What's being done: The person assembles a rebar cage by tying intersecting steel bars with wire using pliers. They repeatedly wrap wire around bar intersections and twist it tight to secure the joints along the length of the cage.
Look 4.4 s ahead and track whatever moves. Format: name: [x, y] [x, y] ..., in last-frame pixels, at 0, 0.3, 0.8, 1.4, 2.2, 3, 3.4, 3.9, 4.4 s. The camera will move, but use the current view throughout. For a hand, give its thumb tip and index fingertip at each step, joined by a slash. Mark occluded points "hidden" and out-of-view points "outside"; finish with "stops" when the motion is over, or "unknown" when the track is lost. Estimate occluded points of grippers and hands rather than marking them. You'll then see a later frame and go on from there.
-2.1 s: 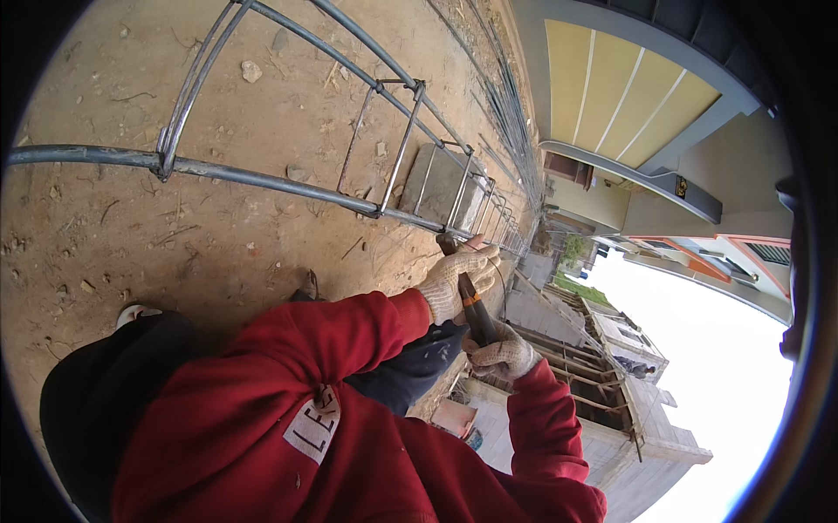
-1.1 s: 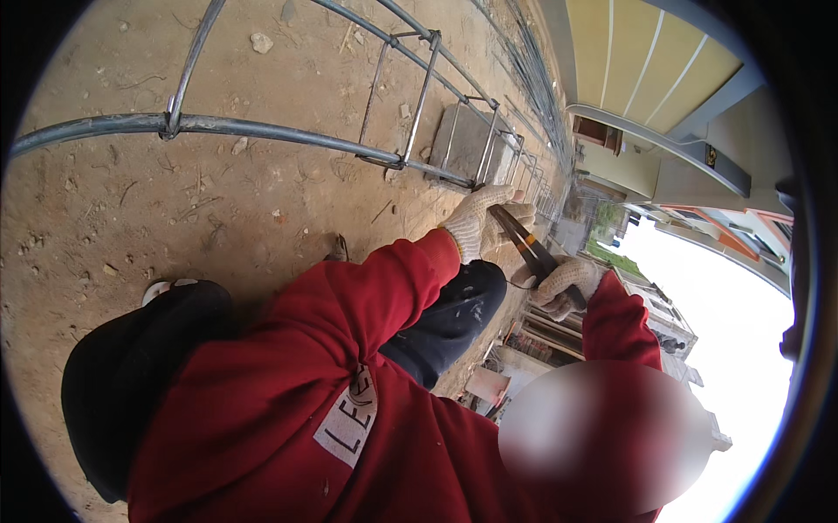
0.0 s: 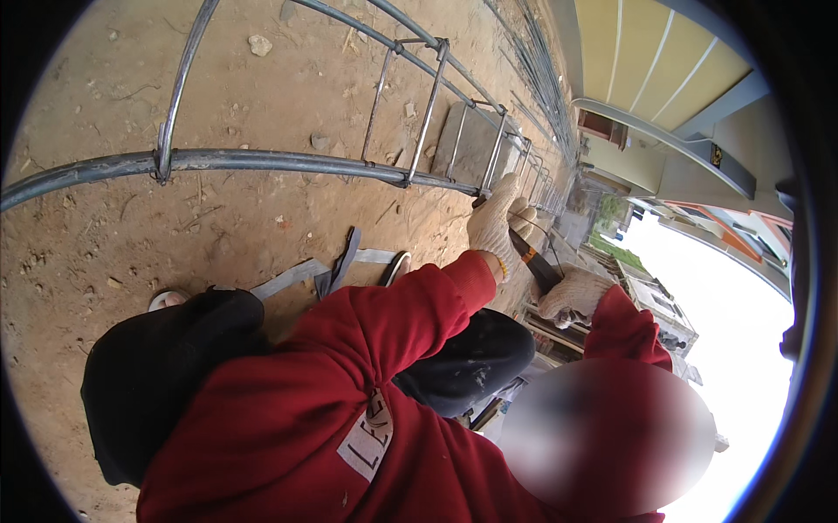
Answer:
pliers with black and orange handles: [524, 251] [532, 241] [533, 246] [531, 247] [524, 264] [514, 279] [451, 245] [406, 202] [386, 210]
piece of thin tie wire: [543, 233] hidden hidden hidden [541, 242] [428, 221] [389, 215] [372, 188] [401, 194]
left hand: [508, 179]/[511, 189] [526, 202]/[535, 208] [527, 194]/[530, 200] [522, 195]/[525, 205] [514, 198]/[527, 197] [523, 247]/[512, 254] [440, 219]/[430, 231] [374, 186]/[371, 188] [443, 260]/[430, 262]
right hand: [539, 311]/[541, 302] [564, 278]/[566, 263] [555, 294]/[572, 240] [549, 290]/[562, 254] [558, 276]/[561, 265] [519, 311]/[514, 300] [452, 266]/[451, 264] [392, 218]/[381, 223] [380, 257]/[372, 249]

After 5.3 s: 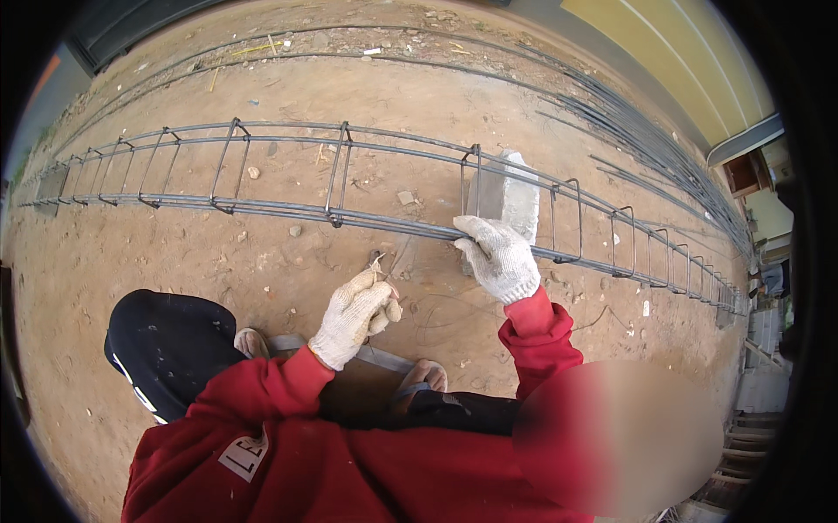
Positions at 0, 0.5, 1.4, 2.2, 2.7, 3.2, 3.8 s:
piece of thin tie wire: [397, 261] [414, 263] [429, 307] [431, 306] [435, 301] [436, 303] [456, 286]
left hand: [388, 287]/[397, 298] [411, 287]/[417, 289] [446, 237]/[448, 254] [447, 232]/[449, 248] [447, 228]/[450, 244] [451, 245]/[454, 232] [465, 252]/[471, 235]
right hand: [462, 247]/[460, 217] [509, 253]/[516, 238] [652, 261]/[656, 251] [561, 262]/[573, 249] [559, 247]/[585, 248] [580, 259]/[578, 264] [581, 263]/[574, 262]

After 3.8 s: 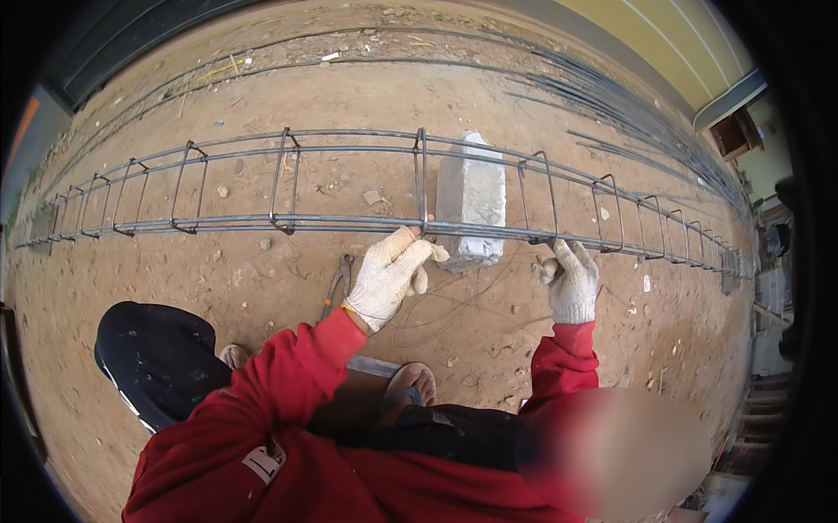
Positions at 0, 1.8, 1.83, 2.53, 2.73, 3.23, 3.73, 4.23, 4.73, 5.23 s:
piece of thin tie wire: [422, 281] [435, 274] [435, 274] [436, 280] [437, 281] [436, 282] [436, 298] [437, 304] [419, 251] [422, 161]
left hand: [424, 244]/[433, 225] [434, 233]/[433, 243] [434, 234]/[430, 241] [431, 234]/[435, 250] [432, 231]/[437, 251] [433, 231]/[434, 251] [435, 230]/[436, 254] [433, 249]/[422, 266] [412, 252]/[408, 246] [415, 142]/[427, 146]
right hand: [561, 241]/[554, 241] [447, 233]/[443, 222] [450, 243]/[443, 230] [462, 262]/[445, 242] [470, 233]/[473, 205] [454, 226]/[451, 220] [442, 241]/[433, 235] [445, 205]/[436, 194] [432, 245]/[448, 246] [480, 220]/[479, 203]

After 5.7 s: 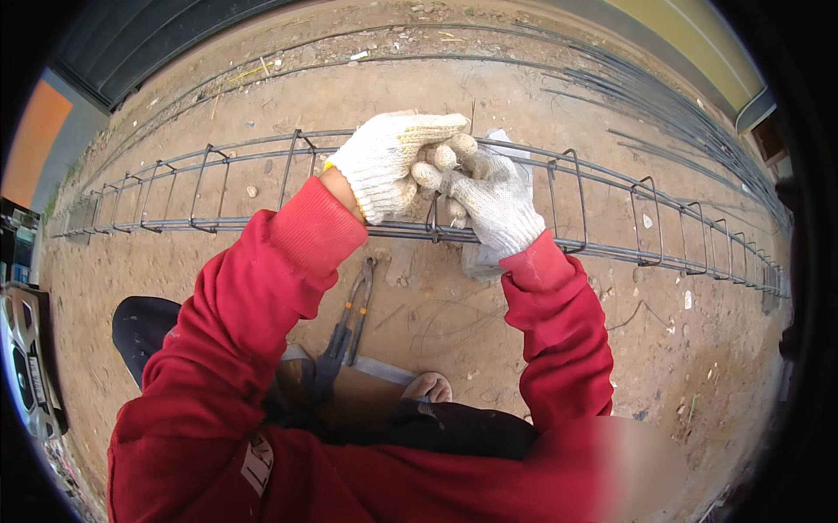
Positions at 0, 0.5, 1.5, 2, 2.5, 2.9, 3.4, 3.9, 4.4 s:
pliers with black and orange handles: [356, 306] [356, 306] [356, 306] [356, 306] [356, 306] [369, 304] [409, 339] [543, 332] [519, 232]
piece of thin tie wire: [461, 150] [468, 149] [479, 210] [431, 225] [430, 246] [431, 217] [428, 233] stops
left hand: [448, 118]/[456, 125] [429, 250]/[415, 222] [423, 180]/[418, 204] [484, 176]/[471, 177] [354, 334]/[335, 339] [374, 317]/[351, 308] [418, 348]/[412, 355] [545, 380]/[558, 387] [528, 260]/[564, 272]
right hand: [439, 173]/[434, 166] [450, 168]/[434, 165] [461, 225]/[454, 210] [407, 277]/[368, 246] [465, 238]/[455, 217] [444, 231]/[460, 223] [415, 389]/[428, 370] [585, 359]/[574, 297] [498, 181]/[470, 157]

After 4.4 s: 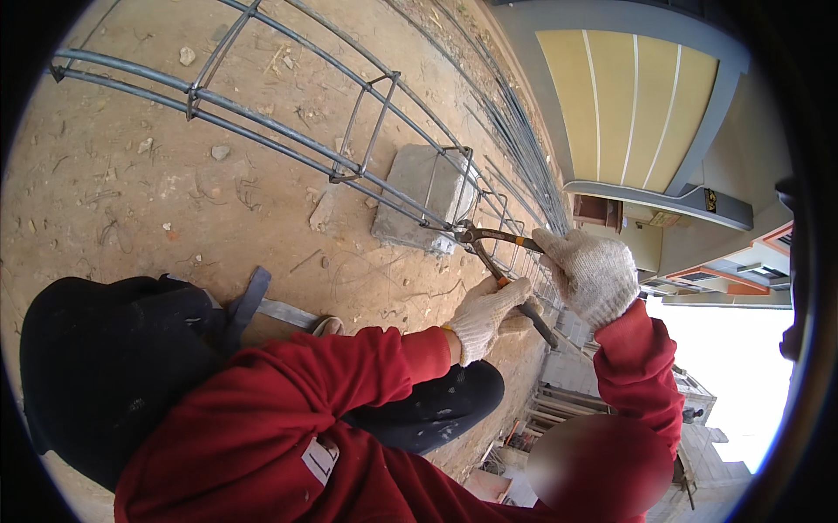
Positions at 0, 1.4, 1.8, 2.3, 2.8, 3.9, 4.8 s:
pliers with black and orange handles: [511, 259] [517, 253] [527, 212] [498, 293] [506, 279] [531, 252] [501, 299]
piece of thin tie wire: [452, 230] [454, 230] [465, 229] [455, 246] [462, 240] stops
left hand: [524, 281]/[524, 286] [530, 258]/[540, 272] [478, 252]/[475, 248] [461, 253]/[461, 251] [491, 271]/[487, 261] [498, 292]/[495, 270] [521, 319]/[522, 297]
right hand: [554, 259]/[541, 234] [569, 269]/[552, 228] [568, 203]/[545, 196] [507, 344]/[490, 328] [546, 313]/[539, 294] [583, 279]/[556, 267] [529, 348]/[516, 303]

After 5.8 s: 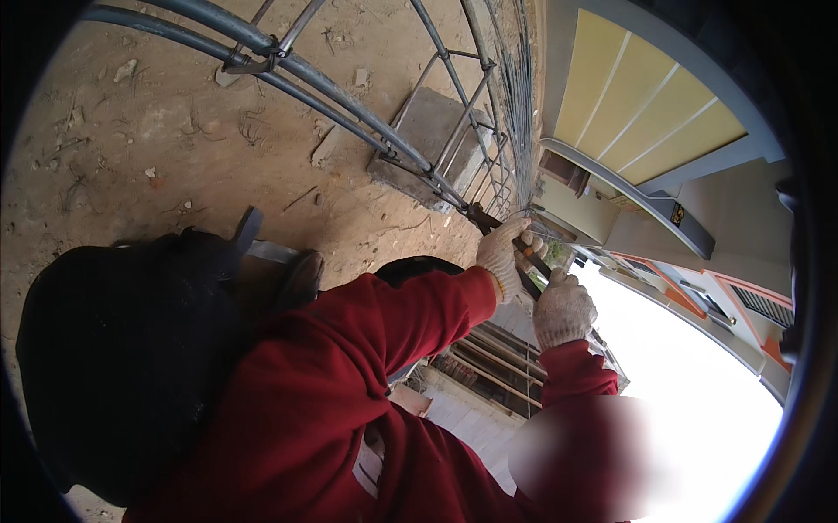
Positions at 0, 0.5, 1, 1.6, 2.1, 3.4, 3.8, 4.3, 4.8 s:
pliers with black and orange handles: [521, 254] [514, 266] [468, 267] [366, 230] [348, 238] hidden hidden hidden hidden
piece of thin tie wire: [513, 216] [530, 235] hidden hidden hidden [406, 247] [416, 242] [436, 236] hidden
left hand: [525, 217]/[521, 231] [509, 228]/[520, 232] [491, 277]/[472, 262] [331, 193]/[336, 203] [333, 222]/[326, 223] [407, 264]/[397, 258] [402, 245]/[404, 258] [384, 225]/[360, 242] [394, 242]/[390, 244]
right hand: [530, 302]/[562, 279] [521, 315]/[541, 287] [469, 309]/[464, 306] [373, 256]/[373, 249] [354, 263]/[353, 234] [416, 239]/[408, 237] [432, 235]/[422, 235] [440, 242]/[444, 234] [424, 257]/[432, 239]

